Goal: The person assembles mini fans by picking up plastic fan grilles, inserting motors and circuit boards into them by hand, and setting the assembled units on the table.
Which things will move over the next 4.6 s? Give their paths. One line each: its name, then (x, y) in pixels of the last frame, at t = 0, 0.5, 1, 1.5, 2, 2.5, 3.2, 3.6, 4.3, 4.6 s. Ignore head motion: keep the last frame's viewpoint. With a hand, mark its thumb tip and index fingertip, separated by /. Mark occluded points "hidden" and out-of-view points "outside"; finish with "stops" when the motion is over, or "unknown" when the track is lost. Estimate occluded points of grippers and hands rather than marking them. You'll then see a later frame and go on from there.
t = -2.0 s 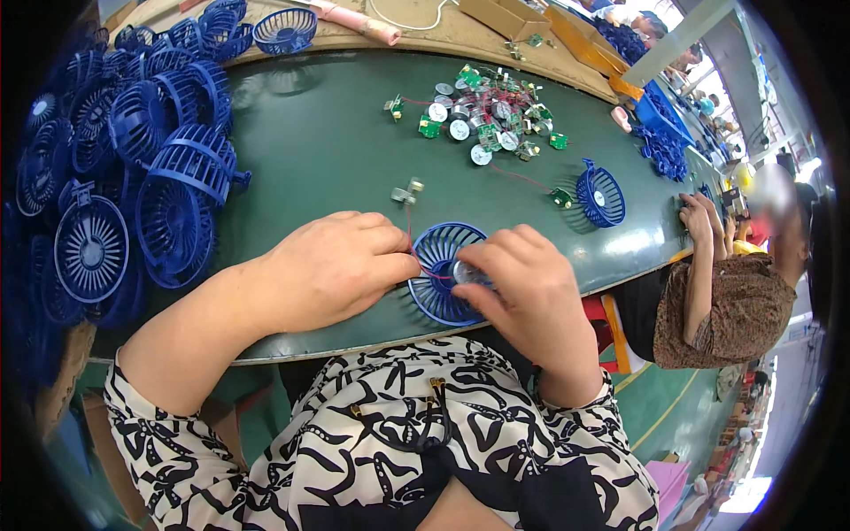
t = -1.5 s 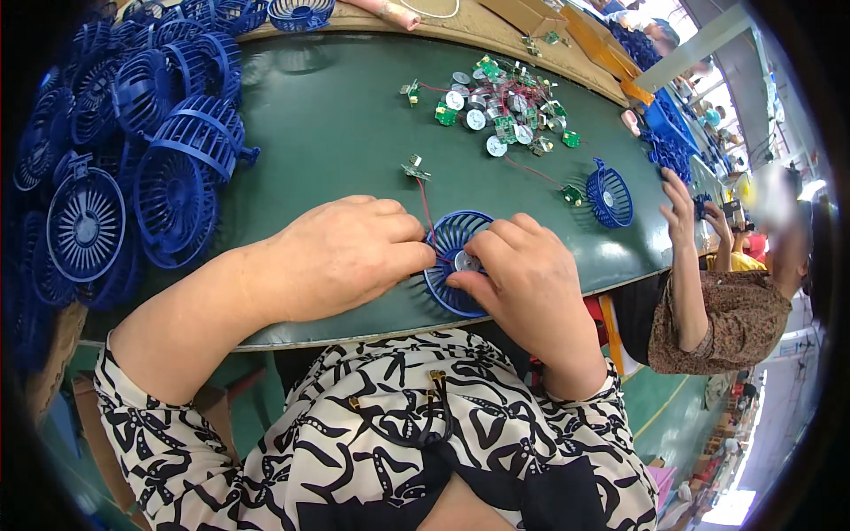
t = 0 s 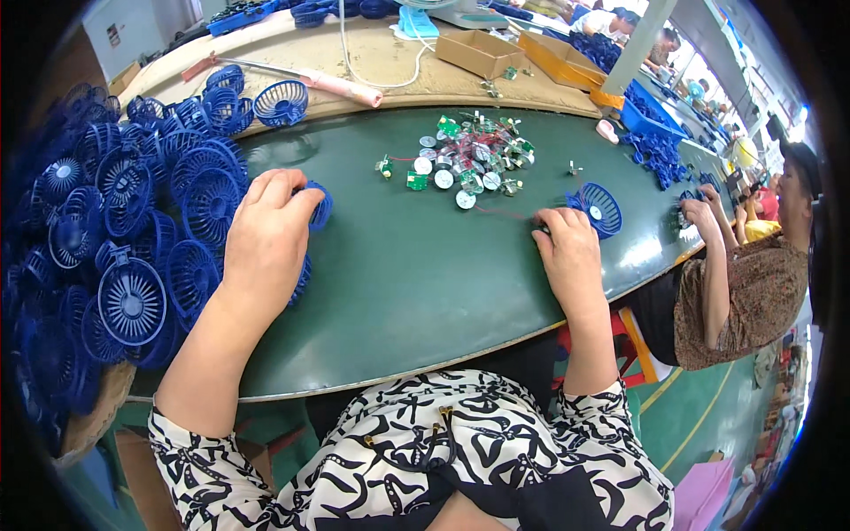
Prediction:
blue plastic fan grille: (311, 206) (333, 203) (340, 197) (336, 201) (344, 194) (406, 240) (442, 319) (439, 306) (446, 292) (436, 298)
small motor with wired circuit board: (465, 199) (511, 236) (469, 254) (493, 257) (524, 250) (543, 248) (426, 318) (424, 306) (449, 292) (433, 301)
left hand: (299, 213)/(312, 193) (304, 240)/(325, 203) (286, 222)/(309, 186) (292, 236)/(289, 195) (293, 237)/(296, 179) (323, 262)/(346, 243) (372, 331)/(402, 311) (381, 327)/(400, 311) (394, 319)/(404, 305) (383, 321)/(402, 305)
right hand: (537, 234)/(539, 213) (540, 216)/(548, 209) (463, 270)/(474, 231) (479, 275)/(497, 237) (501, 288)/(520, 237) (539, 254)/(551, 248) (431, 332)/(441, 316) (431, 321)/(432, 304) (448, 309)/(454, 288) (433, 330)/(432, 291)

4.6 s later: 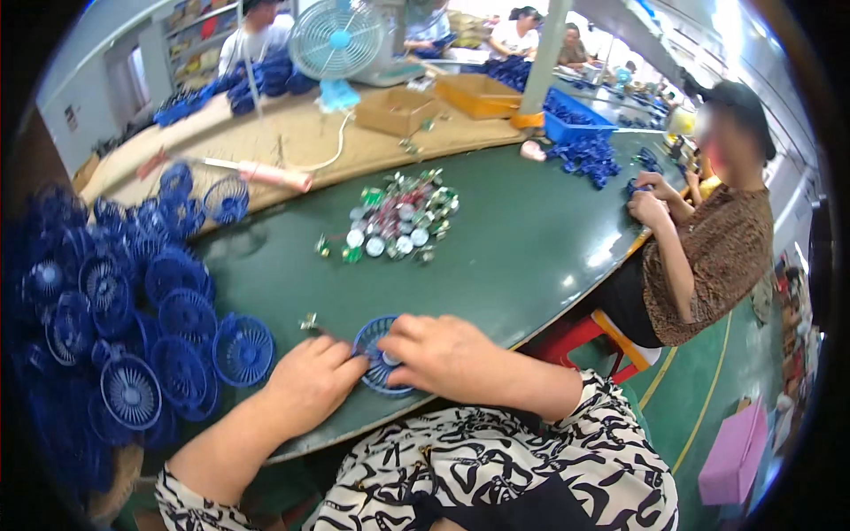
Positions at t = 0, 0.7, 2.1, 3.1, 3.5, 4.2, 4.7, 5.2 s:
blue plastic fan grille: (386, 354) (516, 246) (613, 205) hidden hidden hidden hidden hidden
small motor with wired circuit board: (389, 356) (512, 251) hidden hidden hidden hidden hidden hidden
blue plastic fan grille: (242, 349) hidden (337, 331) stops
small green circuit board: hidden hidden (494, 170) (493, 168) (490, 179) (504, 181) (478, 157) (466, 139)
left hand: (349, 383)/(361, 365) (264, 345)/(254, 323) (314, 378)/(311, 335) outside outside/(499, 505) (345, 487)/(368, 447) outside (325, 368)/(320, 313)
right hand: (394, 382)/(384, 348) (485, 275)/(492, 244) (489, 177)/(484, 165) (507, 167)/(483, 169) (499, 176)/(481, 176) (520, 174)/(495, 174) (493, 155)/(474, 159) (474, 123)/(459, 137)

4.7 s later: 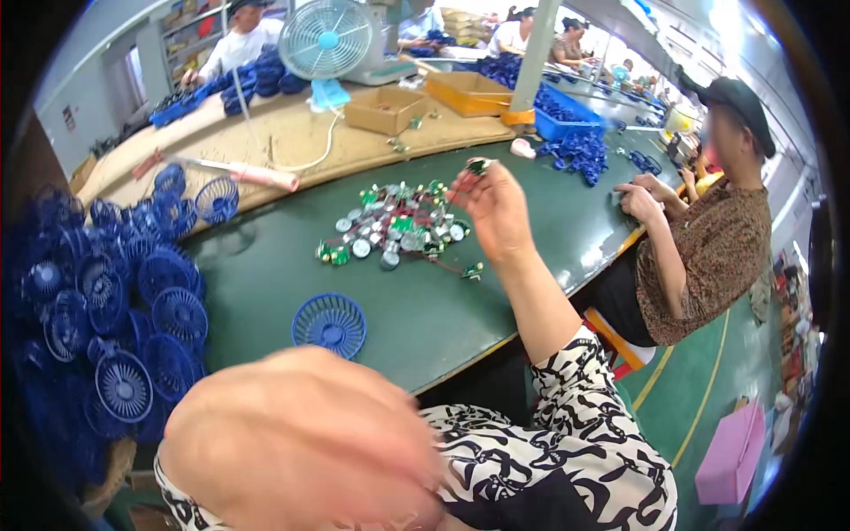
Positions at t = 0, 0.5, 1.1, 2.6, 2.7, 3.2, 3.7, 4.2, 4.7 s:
blue plastic fan grille: (329, 328) (337, 331) (355, 321) (390, 364) (390, 365) (388, 359) (389, 363) (410, 341) (523, 244)
small green circuit board: (477, 166) (466, 148) hidden hidden hidden hidden hidden hidden hidden
small motor with wired circuit board: hidden hidden hidden (427, 308) (414, 320) (387, 357) (388, 363) (406, 344) hidden
blue plastic fan grille: (179, 316) (179, 316) (179, 316) (179, 316) (179, 316) (179, 316) (179, 316) (179, 316) (195, 293)
left hand: (382, 530)/(393, 518) (321, 365)/(319, 312) (334, 359)/(335, 322) (343, 384)/(356, 369) (343, 383)/(357, 368) (357, 378)/(360, 365) (357, 385)/(360, 370) (328, 355)/(332, 320) (235, 316)/(226, 310)
right hand: (491, 164)/(473, 167) (474, 132)/(459, 146) (495, 189)/(473, 202) (417, 322)/(425, 303) (405, 336)/(413, 314) (396, 375)/(399, 355) (396, 384)/(398, 354) (425, 385)/(403, 353) (519, 272)/(525, 245)

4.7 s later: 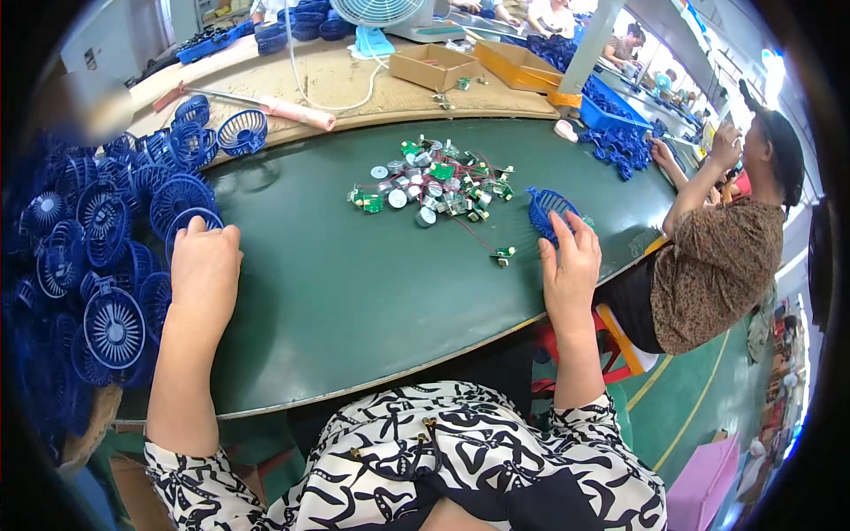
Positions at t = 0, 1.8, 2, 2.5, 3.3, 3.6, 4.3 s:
blue plastic fan grille: (194, 232) (406, 346) (409, 340) (407, 343) (406, 336) (411, 327) (537, 246)
small motor with wired circuit board: hidden (466, 284) (481, 277) (407, 340) (408, 336) (407, 328) (535, 249)
left hand: (235, 259)/(225, 252) (359, 363)/(367, 349) (359, 356)/(366, 343) (364, 360)/(365, 351) (360, 355)/(367, 342) (364, 352)/(377, 330) (228, 235)/(213, 213)
right hand: (543, 243)/(553, 216) (462, 277)/(468, 269) (476, 282)/(482, 267) (409, 357)/(405, 333) (412, 360)/(413, 325) (425, 376)/(403, 337) (522, 279)/(531, 252)

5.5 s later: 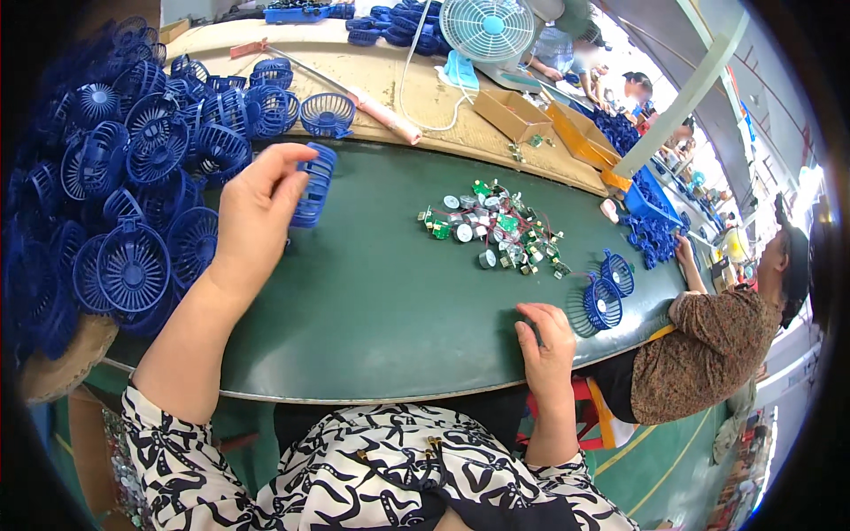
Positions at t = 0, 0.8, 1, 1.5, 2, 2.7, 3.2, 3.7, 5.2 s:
blue plastic fan grille: (309, 186) (391, 292) (393, 293) (397, 296) (405, 288) (433, 320) (436, 320) (435, 332) (454, 319)
blue plastic fan grille: (250, 187) (278, 227) stops
left hand: (302, 181)/(308, 159) (396, 342)/(416, 307) (394, 339)/(411, 295) (338, 298)/(377, 278) (352, 322)/(371, 289) (374, 346)/(394, 323) (382, 344)/(399, 324) (376, 348)/(396, 330) (384, 335)/(399, 321)
right hand: (515, 327)/(519, 309) (515, 325)/(519, 308) (518, 325)/(520, 307) (488, 244)/(490, 213) (471, 210)/(476, 189) (413, 229)/(405, 205) (456, 238)/(456, 223) (471, 216)/(479, 213) (510, 293)/(514, 287)

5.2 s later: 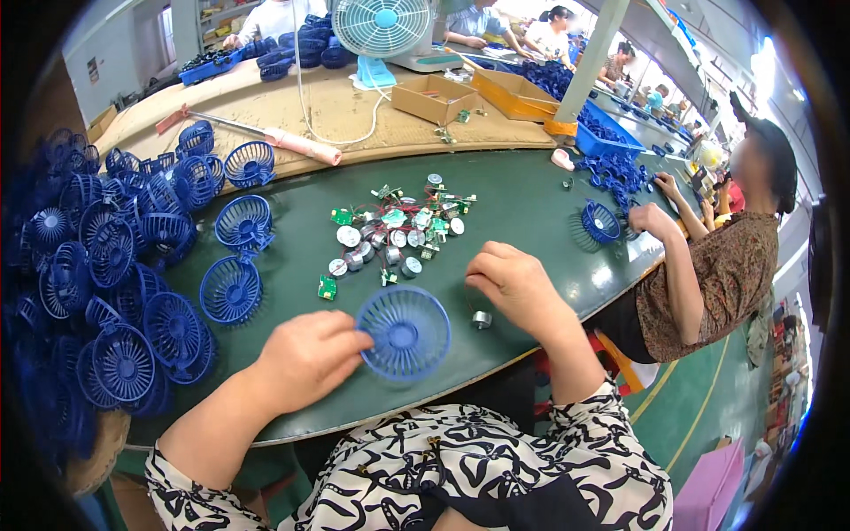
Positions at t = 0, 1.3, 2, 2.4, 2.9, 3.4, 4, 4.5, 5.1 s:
blue plastic fan grille: (402, 333) (412, 361) (408, 357) (405, 361) (405, 361) (409, 360) (538, 263) (542, 261) hidden
blue plastic fan grille: (230, 289) (230, 289) (230, 289) (230, 289) (230, 289) (230, 289) (273, 276) (347, 338) (369, 364)
small motor with wired circuit board: (481, 319) (424, 355) (411, 355) (411, 360) (411, 360) (411, 357) (538, 263) (537, 266) hidden
left hand: (355, 360)/(362, 344) (371, 383)/(376, 368) (369, 375)/(376, 362) (369, 379)/(375, 363) (371, 377)/(377, 363) (369, 384)/(380, 362) (287, 293)/(280, 271) (386, 386)/(400, 354) (355, 351)/(351, 318)
right hand: (471, 282)/(473, 275) (426, 369)/(423, 345) (421, 371)/(409, 352) (420, 376)/(409, 356) (425, 375)/(412, 352) (436, 406)/(413, 369) (531, 288)/(536, 262) (427, 236)/(422, 219) (503, 241)/(502, 240)

